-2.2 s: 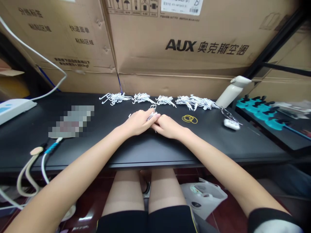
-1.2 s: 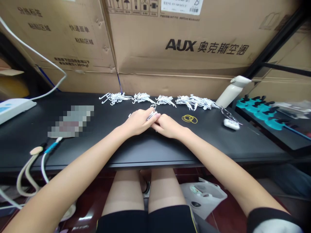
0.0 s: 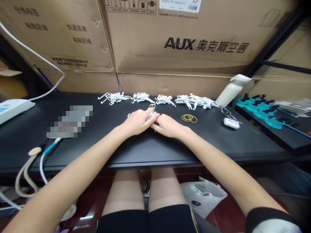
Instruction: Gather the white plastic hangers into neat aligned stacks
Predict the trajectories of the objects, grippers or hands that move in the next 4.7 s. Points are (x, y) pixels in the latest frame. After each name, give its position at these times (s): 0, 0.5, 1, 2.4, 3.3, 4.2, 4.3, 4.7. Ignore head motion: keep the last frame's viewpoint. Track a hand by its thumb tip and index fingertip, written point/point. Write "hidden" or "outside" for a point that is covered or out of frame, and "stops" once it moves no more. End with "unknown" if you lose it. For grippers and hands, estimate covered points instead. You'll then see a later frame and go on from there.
left hand: (158, 116)/(152, 120) (158, 118)/(155, 117) (156, 113)/(154, 116) (144, 106)/(145, 101) (146, 115)/(144, 114) (148, 113)/(146, 115) (148, 113)/(147, 114) (148, 109)/(147, 112)
right hand: (149, 124)/(151, 128) (149, 126)/(151, 127) (148, 123)/(149, 127) (149, 119)/(154, 128) (149, 119)/(153, 128) (149, 119)/(154, 128) (149, 119)/(155, 128) (151, 115)/(158, 125)

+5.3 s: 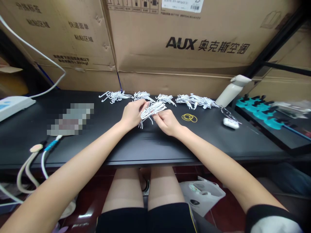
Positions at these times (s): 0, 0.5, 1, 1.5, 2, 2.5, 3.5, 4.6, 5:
bunch of white plastic hangers: (152, 111) (152, 111) (150, 113) (150, 113) (150, 112) (154, 109) (178, 96) (159, 103) (159, 103)
left hand: (149, 104)/(147, 111) (147, 102)/(147, 106) (149, 104)/(147, 109) (149, 106)/(145, 111) (149, 104)/(145, 110) (147, 99)/(144, 105) (161, 114)/(161, 113) (156, 112)/(152, 112) (156, 115)/(153, 93)
right hand: (152, 114)/(160, 124) (151, 116)/(162, 124) (149, 118)/(155, 127) (150, 117)/(157, 126) (150, 117)/(159, 126) (153, 113)/(162, 125) (174, 94)/(167, 105) (154, 106)/(151, 112) (152, 107)/(150, 115)

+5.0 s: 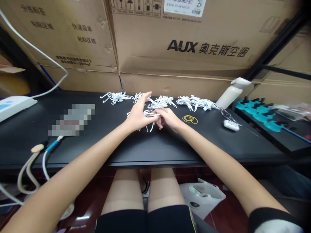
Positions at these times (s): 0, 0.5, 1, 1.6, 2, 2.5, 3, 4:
bunch of white plastic hangers: (160, 104) (156, 107) (158, 106) (157, 107) (158, 105) (161, 103) (162, 101) (163, 112)
left hand: (157, 116)/(155, 95) (157, 116)/(160, 103) (158, 113)/(160, 103) (157, 111)/(159, 104) (155, 112)/(157, 104) (156, 109)/(161, 104) (150, 105)/(160, 100) (164, 118)/(162, 114)
right hand: (153, 108)/(151, 116) (153, 109)/(149, 115) (154, 108)/(149, 111) (152, 112)/(149, 113) (151, 110)/(151, 116) (156, 104)/(158, 118) (160, 99)/(156, 109) (163, 117)/(168, 122)

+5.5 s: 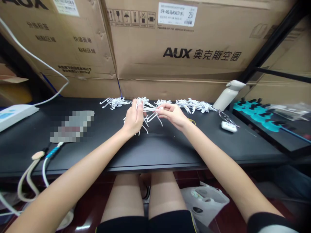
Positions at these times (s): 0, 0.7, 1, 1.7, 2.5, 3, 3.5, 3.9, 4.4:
bunch of white plastic hangers: (147, 113) (163, 127) (155, 118) (153, 117) (152, 118) (152, 122) (148, 120) (126, 100) (136, 113)
white plastic hanger: hidden (169, 105) (166, 111) (163, 115) (153, 120) hidden hidden hidden hidden
left hand: (142, 102)/(144, 107) (163, 129)/(165, 126) (155, 113)/(156, 118) (155, 113)/(154, 117) (155, 112)/(154, 115) (157, 112)/(158, 116) (156, 109)/(154, 112) (123, 88)/(128, 95) (137, 99)/(138, 102)
right hand: (156, 111)/(157, 110) (172, 95)/(170, 98) (166, 100)/(164, 103) (161, 104)/(159, 107) (154, 110)/(153, 108) (153, 111)/(152, 113) (159, 108)/(157, 110) (148, 121)/(147, 108) (146, 122)/(145, 113)

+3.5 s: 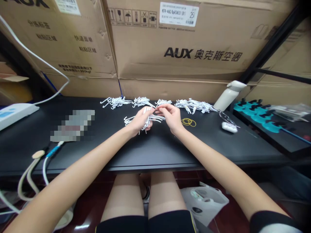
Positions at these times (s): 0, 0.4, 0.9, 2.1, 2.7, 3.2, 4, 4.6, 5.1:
bunch of white plastic hangers: (149, 120) (126, 99) (136, 113) (146, 114) (143, 112) (148, 118) (147, 116) (140, 112) (142, 116)
white plastic hanger: hidden hidden hidden (160, 116) (159, 115) (154, 121) hidden hidden hidden
left hand: (156, 109)/(155, 112) (124, 87)/(129, 94) (138, 99)/(139, 102) (150, 107)/(152, 107) (148, 106)/(148, 107) (155, 113)/(154, 111) (155, 110)/(154, 109) (137, 101)/(139, 102) (141, 103)/(143, 103)
right hand: (160, 108)/(158, 110) (149, 121)/(148, 108) (147, 121)/(145, 113) (158, 112)/(153, 109) (158, 109)/(154, 106) (153, 114)/(157, 115) (151, 117)/(153, 117) (152, 115)/(151, 114) (151, 122)/(150, 123)

